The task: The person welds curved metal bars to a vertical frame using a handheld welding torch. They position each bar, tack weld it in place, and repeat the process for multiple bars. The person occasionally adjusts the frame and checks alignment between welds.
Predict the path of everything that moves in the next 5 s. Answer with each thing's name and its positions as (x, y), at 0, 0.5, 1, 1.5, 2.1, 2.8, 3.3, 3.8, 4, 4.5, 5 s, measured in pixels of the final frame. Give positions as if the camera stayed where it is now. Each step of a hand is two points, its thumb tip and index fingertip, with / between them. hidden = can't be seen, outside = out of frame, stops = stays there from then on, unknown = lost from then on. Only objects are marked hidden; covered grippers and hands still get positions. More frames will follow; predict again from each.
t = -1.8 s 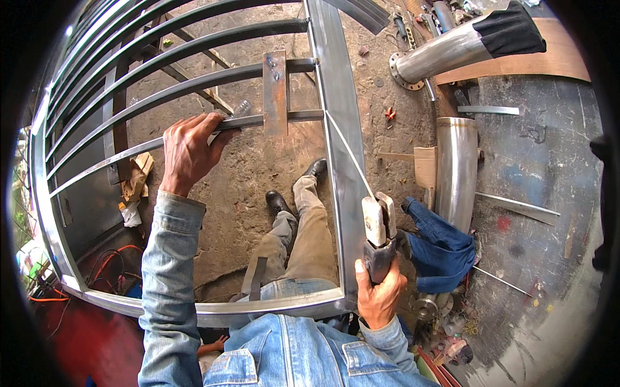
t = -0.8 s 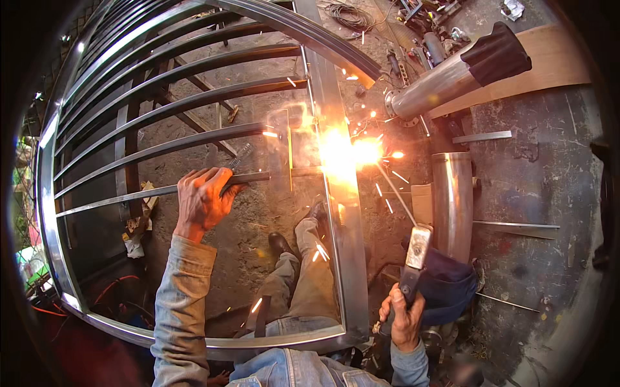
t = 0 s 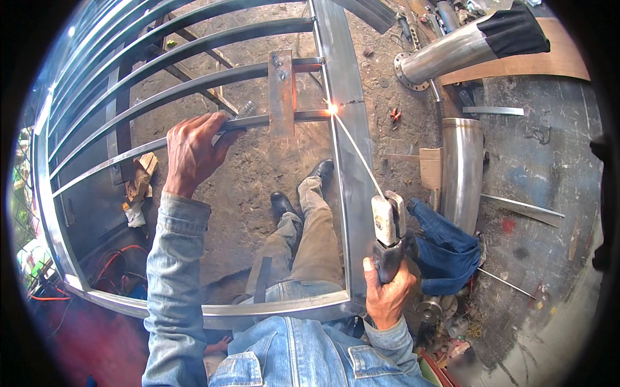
welding electrode holder with rod: (388, 237) (383, 237) (383, 243) (381, 242) (382, 242) (381, 240) (383, 240) (383, 238) (383, 237) (398, 242) (406, 234)
right hand: (363, 260)/(381, 254) (361, 263)/(383, 248) (360, 268)/(381, 252) (359, 267)/(387, 251) (360, 266)/(377, 256) (358, 264)/(380, 250) (360, 263)/(377, 249) (360, 260)/(379, 252) (362, 260)/(380, 251) (370, 263)/(393, 249) (371, 250)/(393, 244)

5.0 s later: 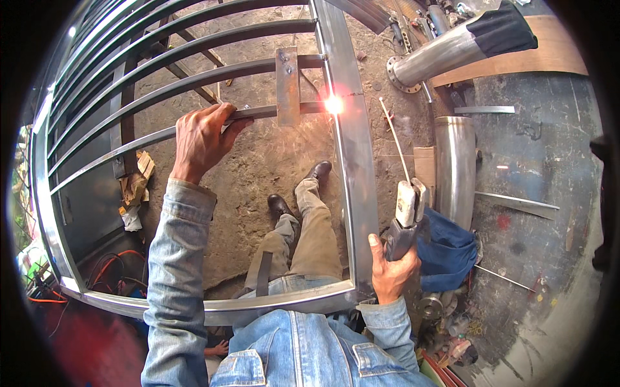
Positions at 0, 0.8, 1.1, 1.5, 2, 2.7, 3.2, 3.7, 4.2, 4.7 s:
welding electrode holder with rod: (405, 221) (404, 218) (406, 218) (407, 209) (345, 205) (283, 200) (292, 208) (300, 224) (299, 211) (270, 181)
rusty flat metal plate: (288, 86) (288, 86) (290, 86) (298, 70) (249, 230) (309, 236) (209, 241) (105, 93) (108, 110) (108, 110)
left hand: (245, 123)/(231, 116) (250, 112)/(242, 106) (284, 81)/(278, 86) (293, 72)/(292, 74) (242, 228)/(253, 219) (298, 241)/(300, 236) (202, 244)/(207, 238) (110, 92)/(111, 98) (77, 159)/(79, 153) (104, 292)/(103, 289)
right hand: (372, 236)/(393, 231) (366, 233)/(389, 228) (366, 229)/(393, 225) (382, 225)/(391, 217) (367, 216)/(360, 211) (301, 232)/(296, 221) (290, 238)/(291, 228) (298, 255)/(307, 243) (302, 243)/(310, 229) (276, 210)/(286, 196)

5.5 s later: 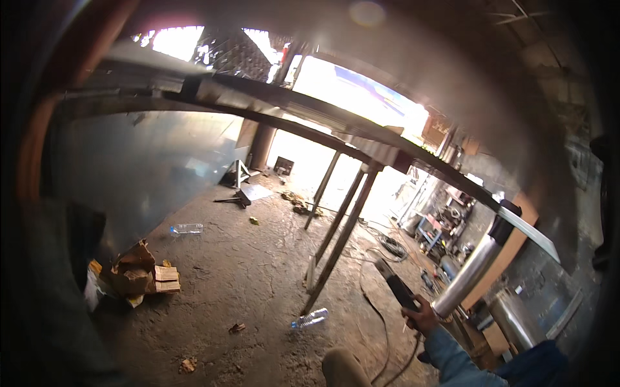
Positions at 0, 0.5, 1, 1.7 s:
welding electrode holder with rod: (396, 284) (411, 309) (413, 332) (415, 371)
right hand: (400, 310)/(406, 300) (409, 331)/(421, 324) (410, 343)/(413, 349) (404, 376)/(406, 383)

